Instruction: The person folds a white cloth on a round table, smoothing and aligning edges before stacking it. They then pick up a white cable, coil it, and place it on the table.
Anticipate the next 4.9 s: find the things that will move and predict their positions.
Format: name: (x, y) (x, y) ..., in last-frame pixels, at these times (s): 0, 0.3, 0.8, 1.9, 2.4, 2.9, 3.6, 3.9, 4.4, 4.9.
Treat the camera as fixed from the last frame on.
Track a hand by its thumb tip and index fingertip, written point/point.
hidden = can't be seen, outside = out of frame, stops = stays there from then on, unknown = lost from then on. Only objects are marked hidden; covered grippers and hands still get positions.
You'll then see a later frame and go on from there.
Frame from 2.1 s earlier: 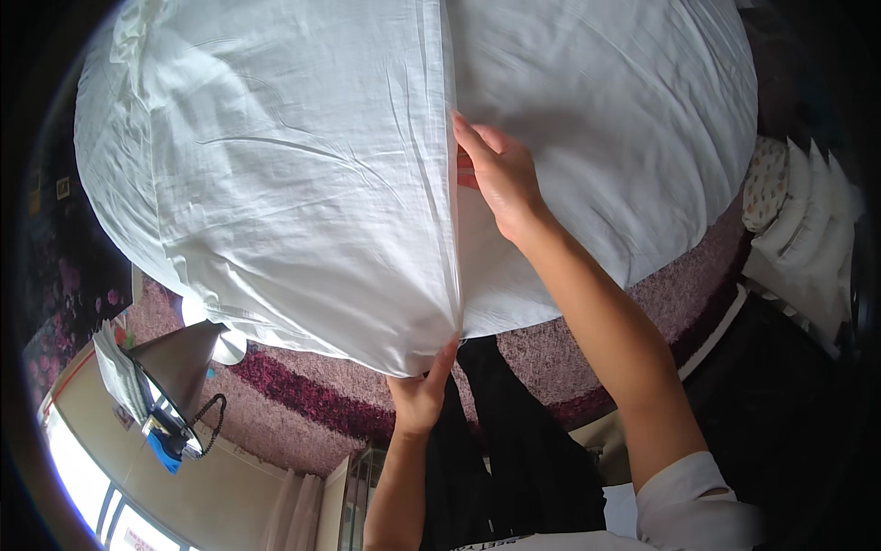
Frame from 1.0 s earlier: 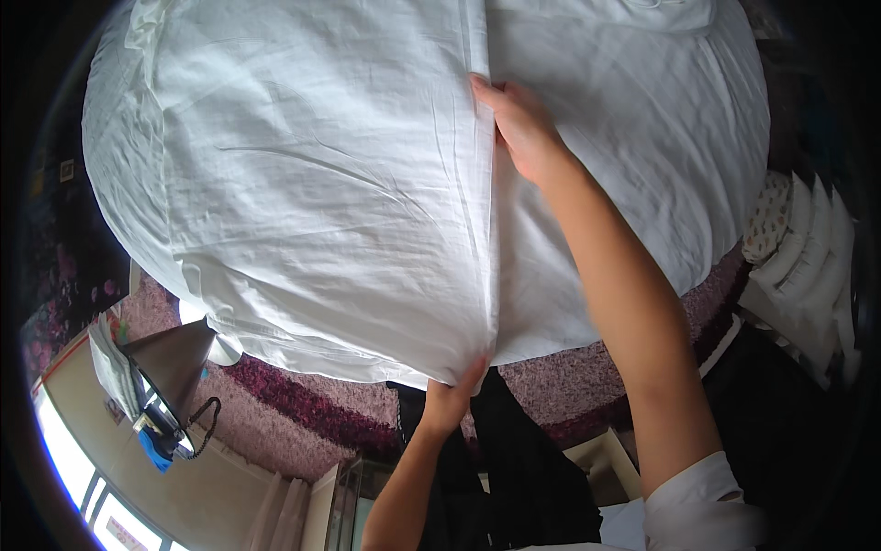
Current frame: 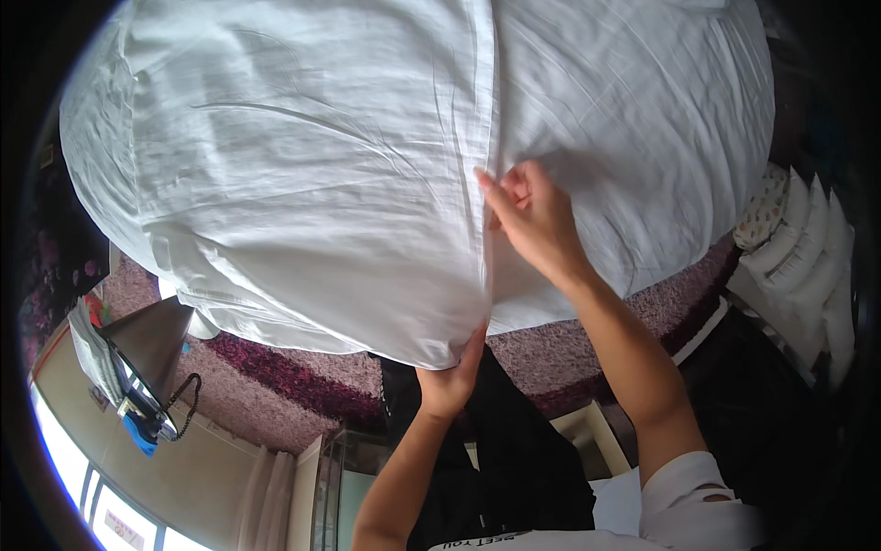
white cloth with blue tag: (310, 145) (318, 145) (319, 146) (324, 143) (326, 135) (305, 117) (303, 99) (298, 152) (318, 173) (319, 211)
left hand: (484, 333)/(472, 315) (489, 354)/(478, 330) (498, 345)/(493, 326) (485, 321)/(476, 316) (384, 314)/(373, 311) (250, 300)/(243, 283) (251, 349)/(243, 342) (232, 323)/(227, 331) (238, 310)/(239, 307) (210, 313)/(228, 300)
right hand: (476, 175)/(502, 183) (477, 190)/(478, 210) (487, 116)/(507, 127) (445, 209)/(473, 152) (439, 220)/(453, 166) (398, 240)/(407, 188) (361, 287)/(358, 228) (348, 280)/(337, 232) (383, 307)/(339, 288) (446, 301)/(434, 266)

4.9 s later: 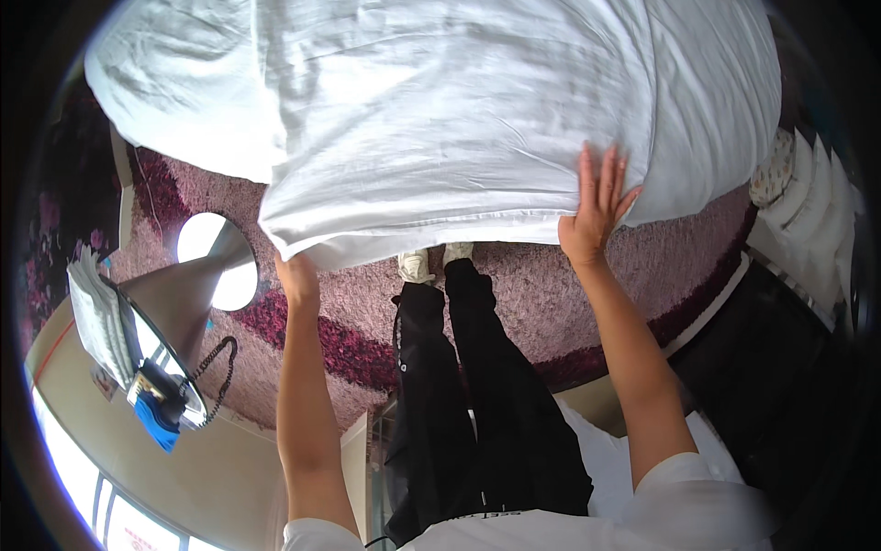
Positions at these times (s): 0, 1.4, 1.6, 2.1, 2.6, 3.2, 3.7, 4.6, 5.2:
white cloth with blue tag: (461, 90) (446, 120) (443, 119) (452, 127) (468, 122) (481, 128) (487, 146) (469, 159) (445, 150)
left hand: (275, 230)/(290, 227) (268, 240)/(287, 223) (288, 239)/(297, 222) (284, 232)/(294, 221) (283, 220)/(282, 212) (328, 245)/(317, 256) (509, 279)/(496, 276) (404, 255)/(438, 225) (377, 304)/(384, 282)
right hand: (573, 199)/(580, 150) (422, 188)/(422, 169) (421, 173)/(420, 160) (434, 211)/(430, 188) (568, 187)/(579, 175) (602, 245)/(609, 238) (605, 235)/(590, 235) (598, 281)/(588, 270) (479, 293)/(450, 289)

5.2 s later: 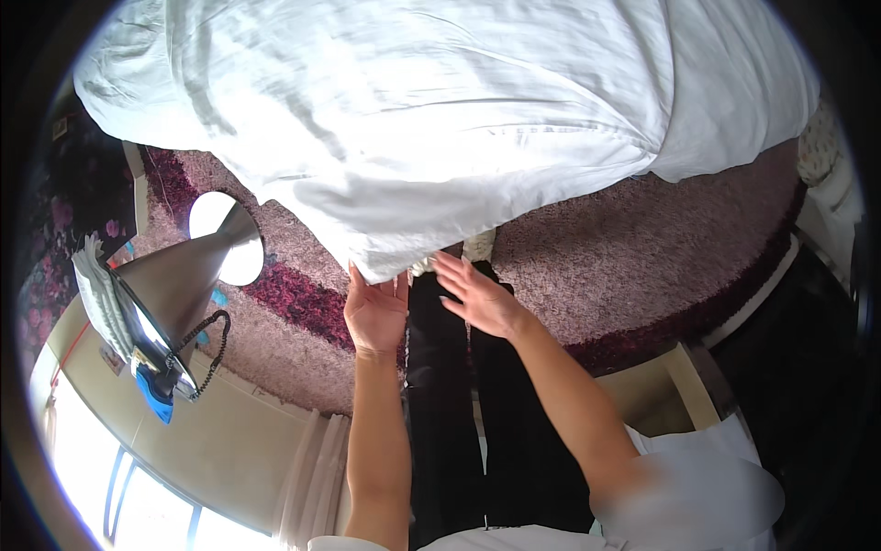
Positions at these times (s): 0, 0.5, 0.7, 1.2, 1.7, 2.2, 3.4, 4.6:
white cloth with blue tag: (434, 96) (424, 101) (419, 82) (398, 26) (399, 99) (402, 158) (402, 15) (366, 4)
left hand: (349, 272)/(359, 248) (320, 276)/(337, 246) (297, 278)/(317, 242) (270, 341)/(281, 318) (281, 382)/(283, 358) (303, 380)/(309, 371) outside outside/(204, 8)
right hand: (473, 260)/(447, 256) (570, 241)/(538, 209) (613, 263)/(592, 233) (644, 334)/(609, 304) (596, 383)/(566, 366) (573, 403)/(548, 389) unknown

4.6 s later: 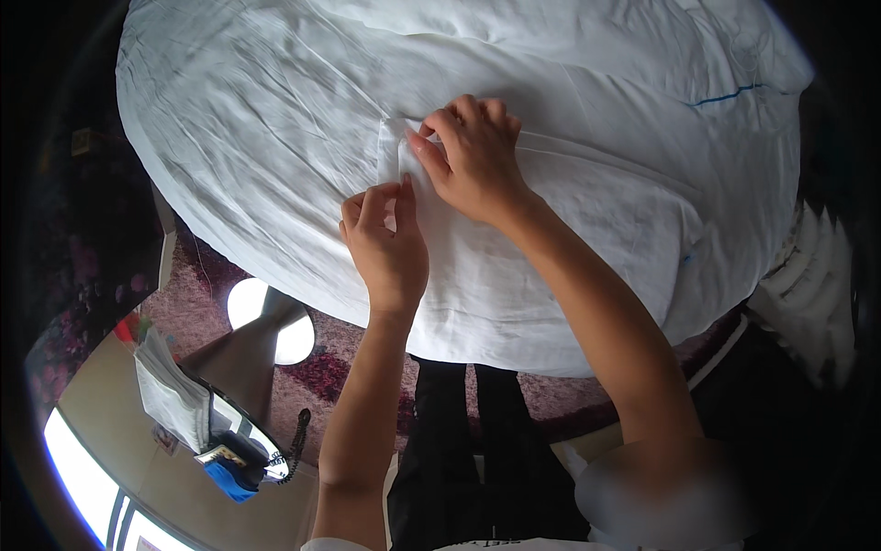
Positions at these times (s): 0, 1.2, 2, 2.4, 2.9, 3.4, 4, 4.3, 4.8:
white cloth with blue tag: (530, 255) (510, 252) (502, 246) (514, 244) (523, 241) (529, 238) (574, 252) (582, 262) (583, 260)
left hand: (406, 183)/(401, 191) (425, 327)/(410, 339) (400, 231)/(398, 261) (412, 214)/(377, 227) (375, 135)/(363, 155) (372, 129)/(348, 146) (558, 185)/(550, 137) (607, 199)/(592, 153) (603, 189)/(585, 144)
right hand: (420, 146)/(432, 142) (398, 133)/(405, 136) (383, 136)/(387, 133) (514, 120)/(522, 122) (540, 151)/(557, 144) (539, 136)/(558, 134) (673, 215)/(680, 210) (670, 200)/(678, 202) (670, 189)/(675, 185)

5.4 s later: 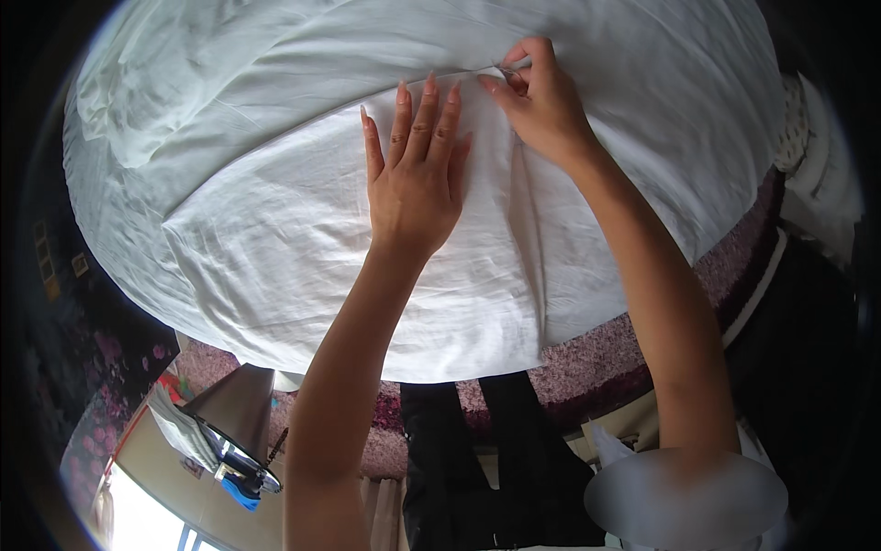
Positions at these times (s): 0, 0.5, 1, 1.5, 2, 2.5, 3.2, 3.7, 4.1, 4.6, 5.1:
white cloth with blue tag: (372, 234) (381, 233) (396, 240) (395, 242) (397, 242) (390, 244) (371, 241) (346, 253) (330, 268) (296, 291) (273, 287)
right hand: (482, 81)/(514, 63) (487, 80)/(518, 69) (510, 206)/(502, 208) (493, 194)/(506, 212) (499, 247)/(516, 254) (510, 307)/(527, 314) (527, 339)/(540, 345) (474, 276)/(466, 237) (487, 263)/(481, 217) (245, 239)/(220, 230) (239, 227)/(214, 212)

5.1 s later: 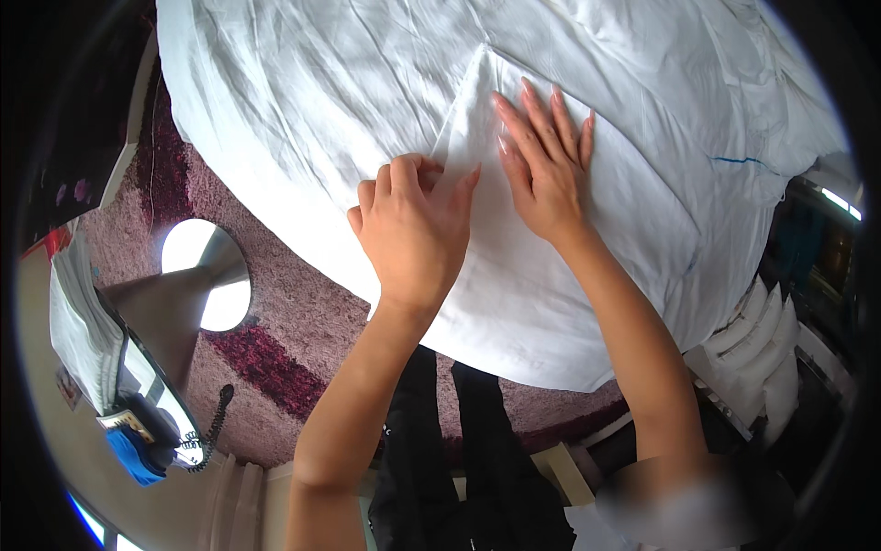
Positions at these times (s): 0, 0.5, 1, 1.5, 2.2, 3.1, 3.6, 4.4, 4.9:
white cloth with blue tag: (530, 241) (536, 223) (530, 223) (527, 229) (531, 256) (511, 238) (544, 251) (565, 253) (661, 303)
left hand: (469, 182)/(431, 173) (462, 153)/(437, 161) (458, 146)/(434, 154) (417, 250)/(398, 274) (359, 304)/(356, 314) (336, 265)/(330, 295) (371, 389)/(368, 390) (429, 52)/(434, 71) (716, 135)/(707, 152)
right hand: (504, 146)/(500, 105) (476, 64)/(497, 50) (483, 56)/(499, 51) (494, 121)/(501, 82) (452, 225)/(448, 180) (566, 347)/(589, 331) (364, 337)/(387, 345) (430, 399)/(431, 397) (551, 451)/(539, 454)

